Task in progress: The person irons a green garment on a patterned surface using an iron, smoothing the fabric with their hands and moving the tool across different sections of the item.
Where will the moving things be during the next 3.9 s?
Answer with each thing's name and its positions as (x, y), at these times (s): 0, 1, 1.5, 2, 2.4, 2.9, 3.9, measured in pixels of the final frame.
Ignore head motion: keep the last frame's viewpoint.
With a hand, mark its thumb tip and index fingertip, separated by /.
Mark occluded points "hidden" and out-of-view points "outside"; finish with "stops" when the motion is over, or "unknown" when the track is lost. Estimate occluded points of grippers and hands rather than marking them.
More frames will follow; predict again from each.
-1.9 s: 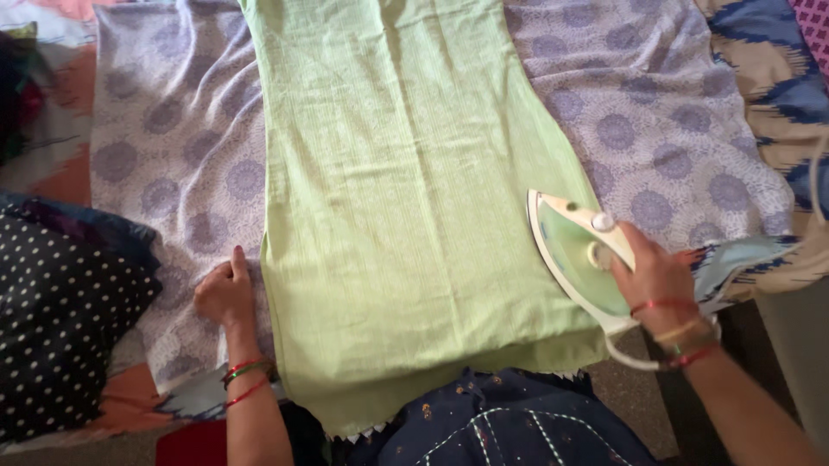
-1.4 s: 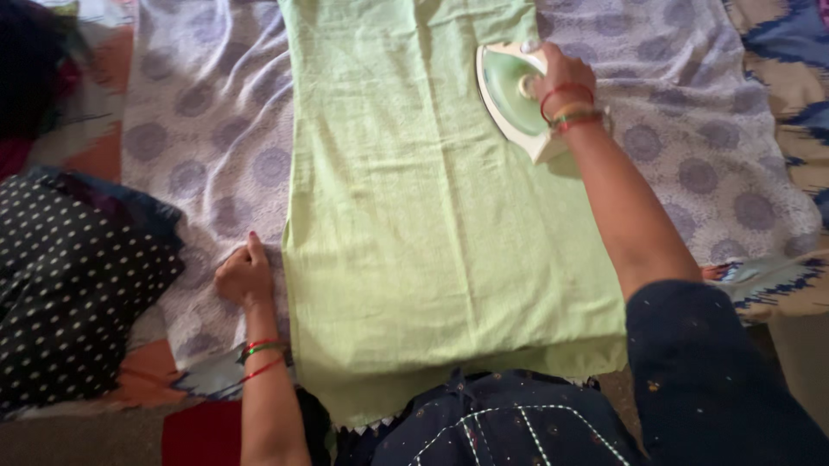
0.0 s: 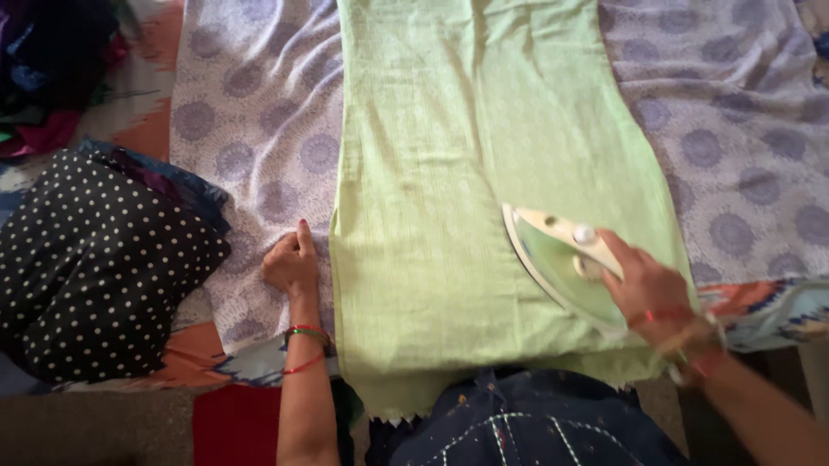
white and green electric iron: (573, 267) (543, 274) (434, 143) (550, 313) (388, 184) (502, 335) (558, 315)
left hand: (303, 222)/(302, 240) (301, 220)/(300, 242) (298, 220)/(296, 236) (304, 219)/(301, 242) (301, 216)/(299, 234) (343, 316)/(335, 322) (349, 330)/(339, 335)
right hand: (601, 275)/(602, 231) (572, 282)/(568, 238) (443, 127)/(438, 97) (585, 334)/(579, 290) (392, 170)/(389, 138) (534, 342)/(515, 307) (604, 322)/(591, 284)

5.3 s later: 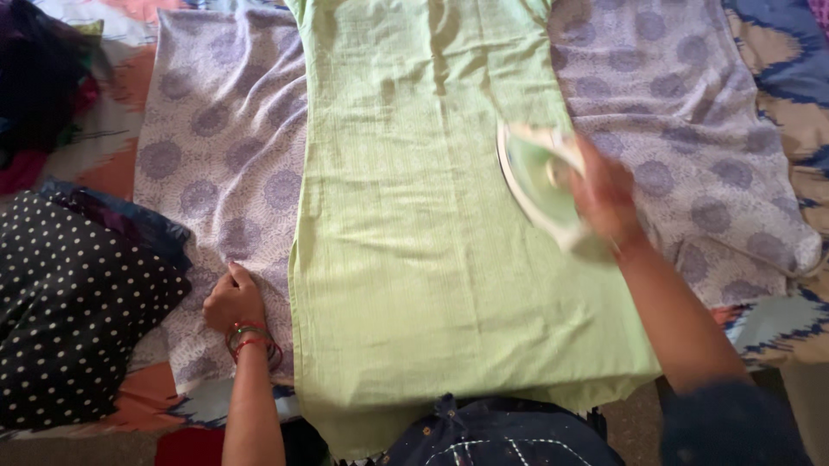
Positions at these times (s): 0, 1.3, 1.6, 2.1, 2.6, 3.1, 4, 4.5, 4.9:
white and green electric iron: (549, 181) (449, 137) (501, 293) (387, 118) (456, 290) (340, 117) (332, 172) (481, 289) (444, 139)
left hand: (233, 264)/(232, 273) (236, 266)/(247, 279) stops
right hand: (562, 176)/(571, 142) (458, 126)/(461, 89) (529, 292)/(523, 248) (398, 99)/(387, 70) (482, 285)/(471, 244) (352, 96)/(340, 68) (338, 157)/(331, 128) (507, 285)/(500, 246) (458, 126)/(455, 97)

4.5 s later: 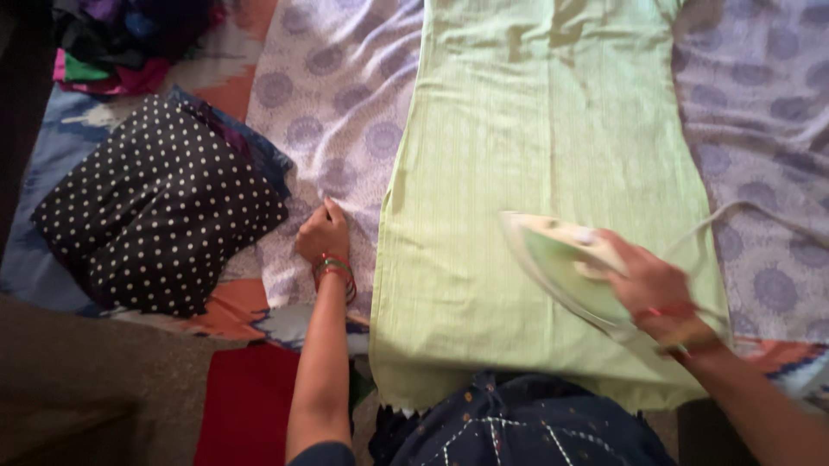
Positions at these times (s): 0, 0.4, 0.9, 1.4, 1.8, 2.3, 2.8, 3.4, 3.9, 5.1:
white and green electric iron: (570, 269) (553, 115) (519, 132) (474, 53) (498, 182) (706, 221) (669, 93) (624, 116) (607, 183) (629, 268)
right hand: (599, 270)/(601, 230) (573, 103)/(576, 73) (547, 129)/(545, 86) (484, 36)/(483, 1) (517, 173)/(504, 139) (724, 215)/(749, 189) (685, 76)/(706, 56) (639, 111)/(657, 81) (623, 176)/(638, 144) (659, 275)/(669, 232)

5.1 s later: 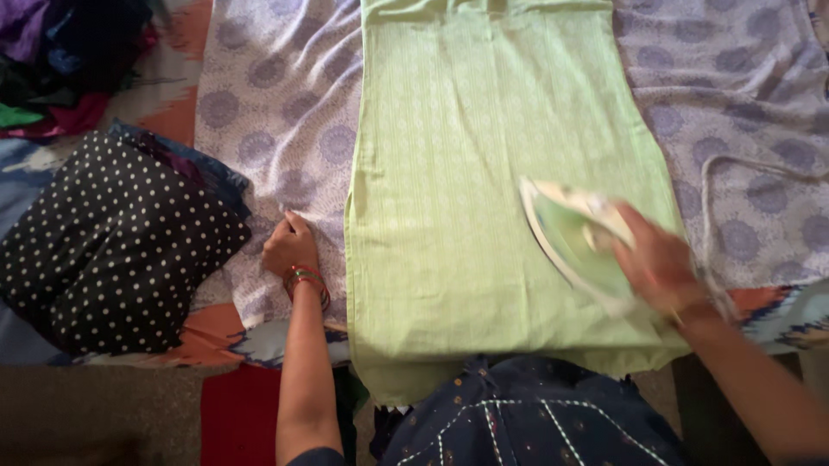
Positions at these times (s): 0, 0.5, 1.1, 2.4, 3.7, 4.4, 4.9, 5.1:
white and green electric iron: (580, 241) (492, 165) (683, 298) (561, 145) (479, 286) (660, 161) (633, 225) (638, 258)
left hand: (289, 212)/(293, 224) (288, 208)/(289, 220) (297, 264)/(307, 272) (352, 307)/(348, 314) (365, 311)/(348, 321) (354, 316)/(350, 318) (311, 272)/(303, 277) (317, 226)/(308, 240)
right hand: (608, 244)/(613, 200) (506, 165)/(508, 125) (712, 304)/(732, 268) (581, 129)/(584, 100) (516, 283)/(494, 252) (673, 150)/(697, 124) (659, 228)/(674, 188) (673, 263)/(675, 221)

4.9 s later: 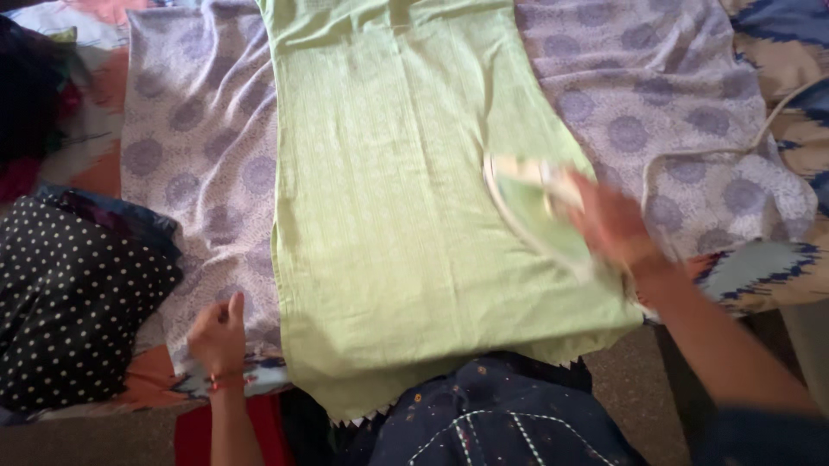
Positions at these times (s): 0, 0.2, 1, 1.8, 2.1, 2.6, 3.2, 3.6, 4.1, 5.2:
white and green electric iron: (541, 211) (547, 242) (493, 166) (461, 196) (492, 250) (376, 141) (495, 241) (381, 79) (389, 197) (620, 273)
left hand: (242, 299)/(236, 305) (245, 253)/(240, 268) (235, 243)/(239, 260) (231, 246)/(241, 261) (232, 244)/(240, 260) (235, 245)/(243, 259) (234, 245)/(242, 259) (239, 245)/(247, 259) (239, 245)/(248, 260) (227, 246)/(235, 260)
right hand: (565, 211)/(571, 170) (580, 243)/(575, 202) (515, 167)/(520, 129) (486, 189)/(479, 148) (523, 256)/(514, 217) (377, 135)/(378, 96) (527, 244)/(522, 201) (379, 64)/(379, 34) (412, 189)/(396, 154) (647, 279)/(652, 238)

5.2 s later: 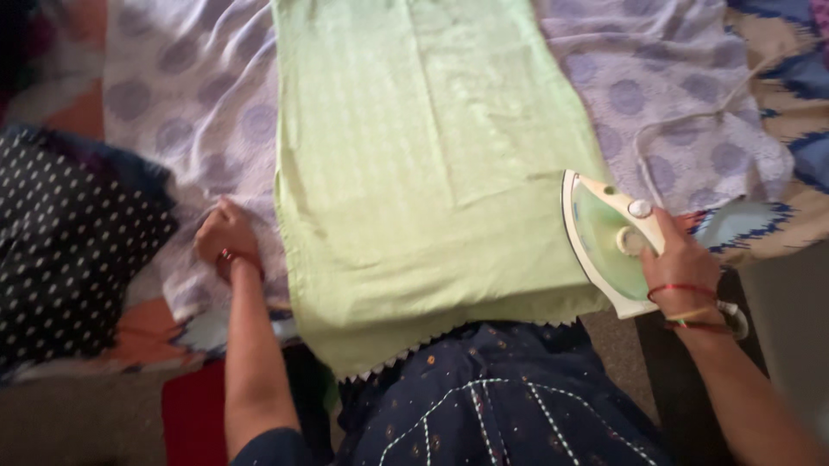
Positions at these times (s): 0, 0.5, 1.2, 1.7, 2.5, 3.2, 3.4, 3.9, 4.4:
white and green electric iron: (614, 241) (557, 73) (533, 153) (467, 82) (420, 53) (682, 321) (813, 357) (778, 96) (751, 85)
left hand: (219, 207)/(226, 224) (225, 210)/(229, 225) (230, 207)/(234, 224) (231, 209)/(237, 228) (233, 208)/(240, 226) (225, 200)/(226, 216) (226, 197)/(221, 210) (243, 288)/(249, 290) (264, 270)/(265, 272)
right hand: (640, 246)/(647, 207) (571, 57)/(586, 25) (563, 151)/(568, 111) (477, 72)/(486, 34) (434, 30)/outside (707, 320)/(727, 304) outside (788, 113)/outside (735, 119)/(784, 101)

